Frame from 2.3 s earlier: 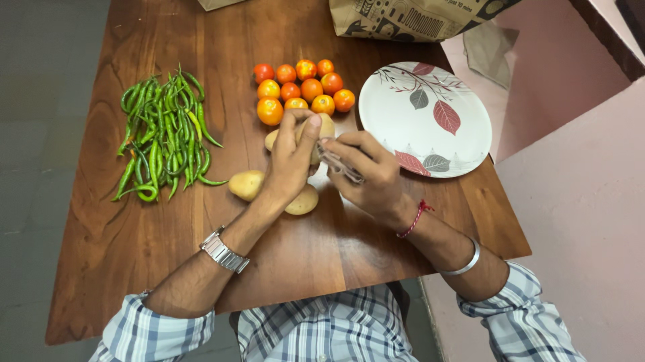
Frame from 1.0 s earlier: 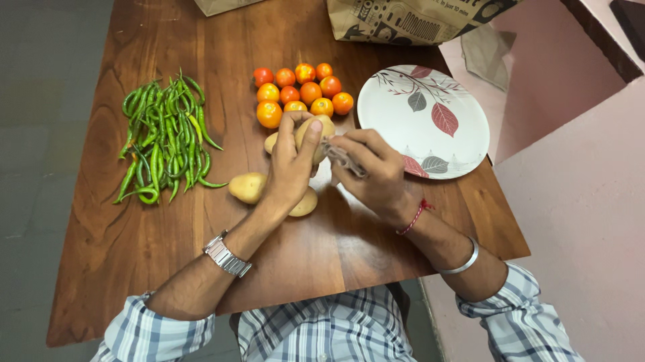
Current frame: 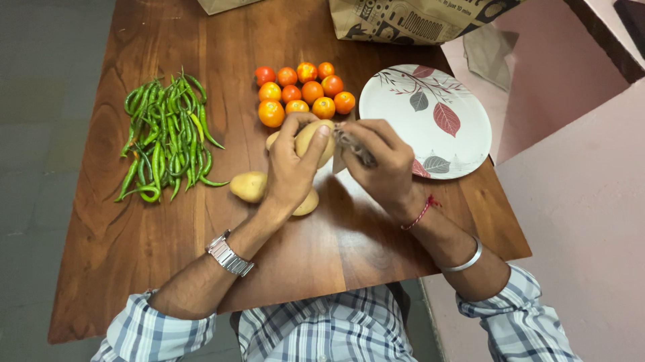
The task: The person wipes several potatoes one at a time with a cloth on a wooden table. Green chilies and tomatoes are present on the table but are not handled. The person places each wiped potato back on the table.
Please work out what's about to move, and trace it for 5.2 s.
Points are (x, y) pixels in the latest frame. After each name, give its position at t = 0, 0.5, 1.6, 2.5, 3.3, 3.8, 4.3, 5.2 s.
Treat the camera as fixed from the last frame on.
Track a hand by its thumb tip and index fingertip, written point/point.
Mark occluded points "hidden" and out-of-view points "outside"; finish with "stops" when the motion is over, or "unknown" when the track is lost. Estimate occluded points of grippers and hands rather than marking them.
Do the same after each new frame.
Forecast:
oval yellow potato: (315, 144) (307, 133) (308, 138) (313, 145) (314, 151) (302, 148) (310, 150) (311, 149)
folded gray-brown cloth: (353, 150) (335, 165) (326, 175) (337, 166) (344, 155) (324, 177) (328, 180) (322, 182)
left hand: (325, 128)/(319, 124) (310, 121)/(310, 111) (295, 116)/(315, 124) (290, 120)/(324, 126) (302, 119)/(327, 131) (277, 115)/(308, 123) (298, 117)/(326, 129) (292, 114)/(322, 128)
right hand: (345, 146)/(345, 125) (328, 164)/(326, 144) (319, 172)/(316, 154) (331, 165)/(325, 142) (336, 154)/(334, 131) (316, 179)/(312, 158) (320, 178)/(317, 160) (313, 182)/(309, 165)

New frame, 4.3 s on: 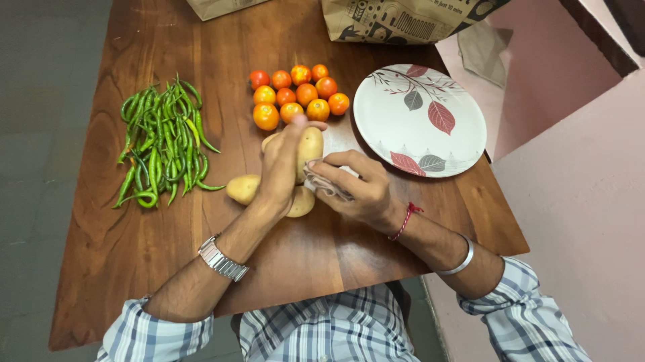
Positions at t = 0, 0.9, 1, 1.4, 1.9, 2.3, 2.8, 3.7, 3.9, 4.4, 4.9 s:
oval yellow potato: (307, 153) (308, 151) (310, 152) (311, 156) (305, 149) (303, 154) (300, 153) (315, 140) (315, 142) (313, 142) (306, 145)
folded gray-brown cloth: (326, 182) (319, 185) (321, 182) (342, 158) (316, 186) (331, 176) (333, 174) (334, 177) (338, 173) (341, 167) (337, 166)
left hand: (295, 120)/(323, 132) (289, 118)/(320, 131) (298, 121)/(321, 134) (311, 129)/(322, 135) (290, 119)/(308, 128) (282, 115)/(310, 132) (270, 114)/(305, 131) (318, 132)/(329, 137) (315, 129)/(327, 139) (295, 126)/(319, 121) (278, 119)/(313, 131)
right hand: (318, 181)/(314, 162) (310, 184)/(306, 168) (312, 183)/(309, 166) (334, 157)/(333, 136) (310, 186)/(306, 168) (323, 176)/(321, 154) (322, 174)/(319, 151) (325, 175)/(324, 153) (330, 169)/(329, 148) (332, 165)/(329, 142) (330, 163)/(330, 141)

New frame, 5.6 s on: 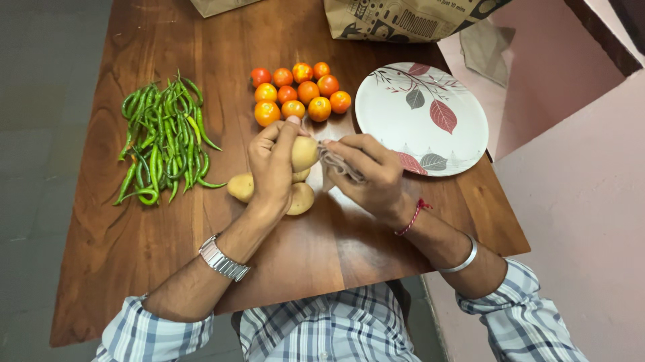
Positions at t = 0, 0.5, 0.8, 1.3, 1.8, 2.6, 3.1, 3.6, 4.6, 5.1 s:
oval yellow potato: (299, 154) (295, 155) (309, 149) (304, 132) (310, 134) (319, 131) (315, 130) (312, 135) (313, 135) (320, 148)
folded gray-brown cloth: (338, 165) (331, 173) (340, 157) (327, 171) (342, 160) (339, 166) (332, 170) (345, 162) (331, 178) (352, 152)
left hand: (293, 120)/(303, 137) (297, 122)/(304, 143) (297, 120)/(320, 124) (297, 121)/(299, 105) (306, 124)/(304, 112) (312, 127)/(329, 130) (302, 122)/(324, 124) (287, 115)/(320, 148) (295, 115)/(315, 145) (313, 127)/(330, 141)
right hand: (326, 162)/(327, 141) (326, 175)/(318, 152) (333, 160)/(328, 136) (324, 170)/(317, 148) (332, 156)/(333, 136) (330, 163)/(331, 143) (327, 169)/(324, 149) (334, 159)/(334, 139) (327, 174)/(322, 154) (344, 148)/(341, 126)

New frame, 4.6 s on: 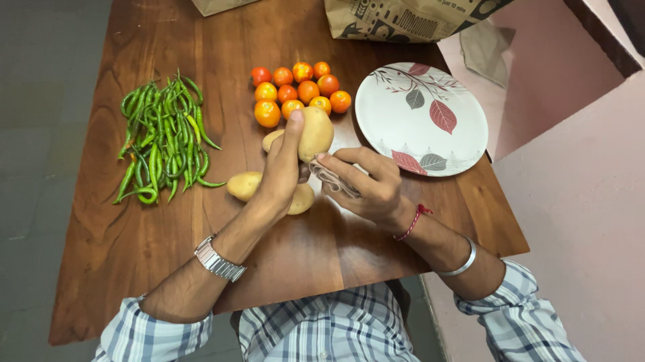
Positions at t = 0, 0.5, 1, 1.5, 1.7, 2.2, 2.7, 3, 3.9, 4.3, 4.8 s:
oval yellow potato: (313, 135) (320, 148) (313, 142) (319, 152) (314, 149) (315, 144) (315, 148) (311, 146) (316, 150) stops
folded gray-brown cloth: (332, 178) (352, 152) (327, 181) (353, 153) (345, 161) (332, 176) (348, 157) (323, 184) (337, 170) (325, 180) (344, 161)
left hand: (295, 114)/(316, 145) (314, 127)/(330, 141) (312, 126)/(312, 149) (310, 128)/(311, 156) (306, 125)/(305, 154) (308, 123)/(311, 149) (308, 125)/(323, 141) (293, 120)/(315, 140) (308, 122)/(322, 143) (313, 124)/(320, 141) (306, 127)/(323, 133)
right hand: (327, 174)/(323, 154) (344, 148)/(342, 126) (321, 181)/(318, 159) (343, 148)/(343, 128) (336, 160)/(334, 137) (326, 174)/(322, 154) (338, 154)/(337, 133) (319, 183)/(312, 162) (329, 169)/(323, 147) (322, 181)/(317, 159) (335, 159)/(333, 136)

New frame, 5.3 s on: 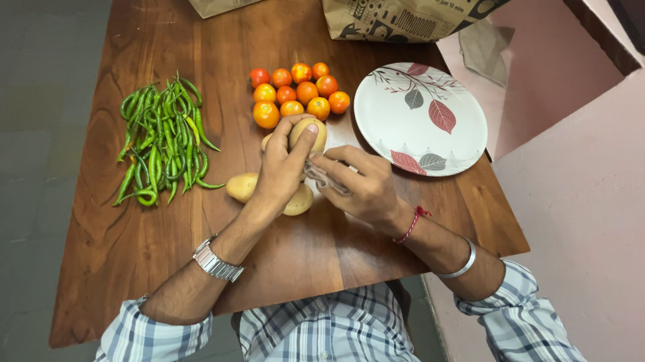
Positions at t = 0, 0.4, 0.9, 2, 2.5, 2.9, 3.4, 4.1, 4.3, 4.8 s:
oval yellow potato: (307, 139) (315, 146) (305, 142) (296, 139) (248, 133) (242, 151) (244, 153) (249, 155) (244, 159) (244, 159)
folded gray-brown cloth: (326, 177) (347, 152) (321, 181) (329, 178) (341, 167) stops
left hand: (311, 128)/(315, 122) (321, 136)/(323, 122) (307, 122)/(311, 127) (283, 106)/(307, 119) (263, 138)/(256, 117) (253, 153)/(248, 135) (259, 165)/(252, 140) (266, 168)/(255, 143) (270, 161)/(262, 133) (277, 156)/(287, 133)
right hand: (321, 179)/(314, 156) (340, 150)/(338, 129) (316, 183)/(311, 161) (324, 176)/(315, 158) (330, 165)/(328, 146) stops

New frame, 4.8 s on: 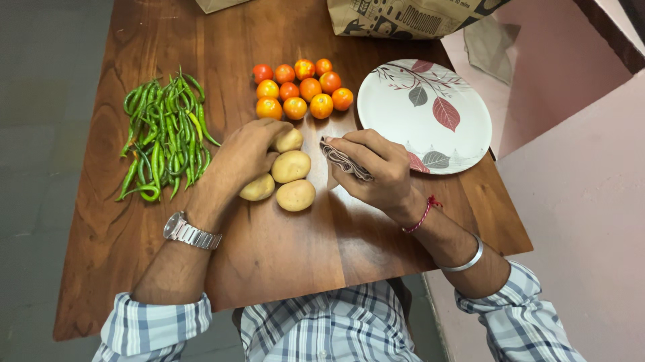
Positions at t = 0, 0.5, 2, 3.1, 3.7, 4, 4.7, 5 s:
folded gray-brown cloth: (345, 161) (345, 161) (352, 149) (347, 150) (357, 136) (348, 150) (354, 140) (330, 166)
oval yellow potato: (285, 140) (288, 139) (329, 135) (324, 133) (320, 135) (320, 132) (319, 132) (315, 129)
left hand: (278, 153)/(288, 129) (278, 154)/(286, 129) (320, 132)/(334, 113) (316, 124)/(330, 111) (310, 122)/(329, 113) (312, 122)/(325, 110) (306, 119)/(325, 114) (299, 116)/(319, 112)
right hand: (334, 158)/(332, 140) (333, 158)/(332, 140) (342, 148)/(340, 128) (339, 151)/(334, 128) (348, 136)/(346, 114) (341, 149)/(335, 127) (346, 140)/(343, 118) (327, 166)/(319, 142)

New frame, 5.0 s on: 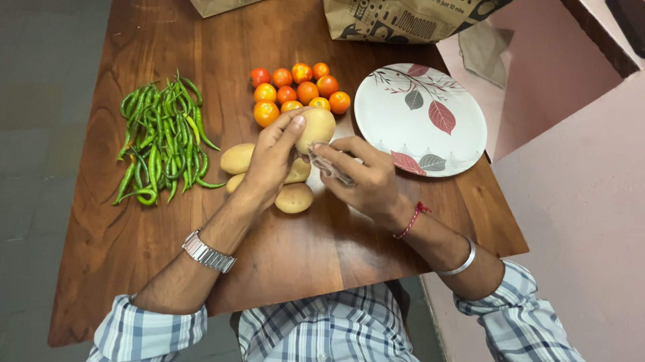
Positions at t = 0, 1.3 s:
folded gray-brown cloth: (330, 167) (322, 178)
left hand: (299, 118)/(318, 113) (297, 123)/(314, 131)
right hand: (326, 167)/(318, 144) (315, 179)/(310, 158)

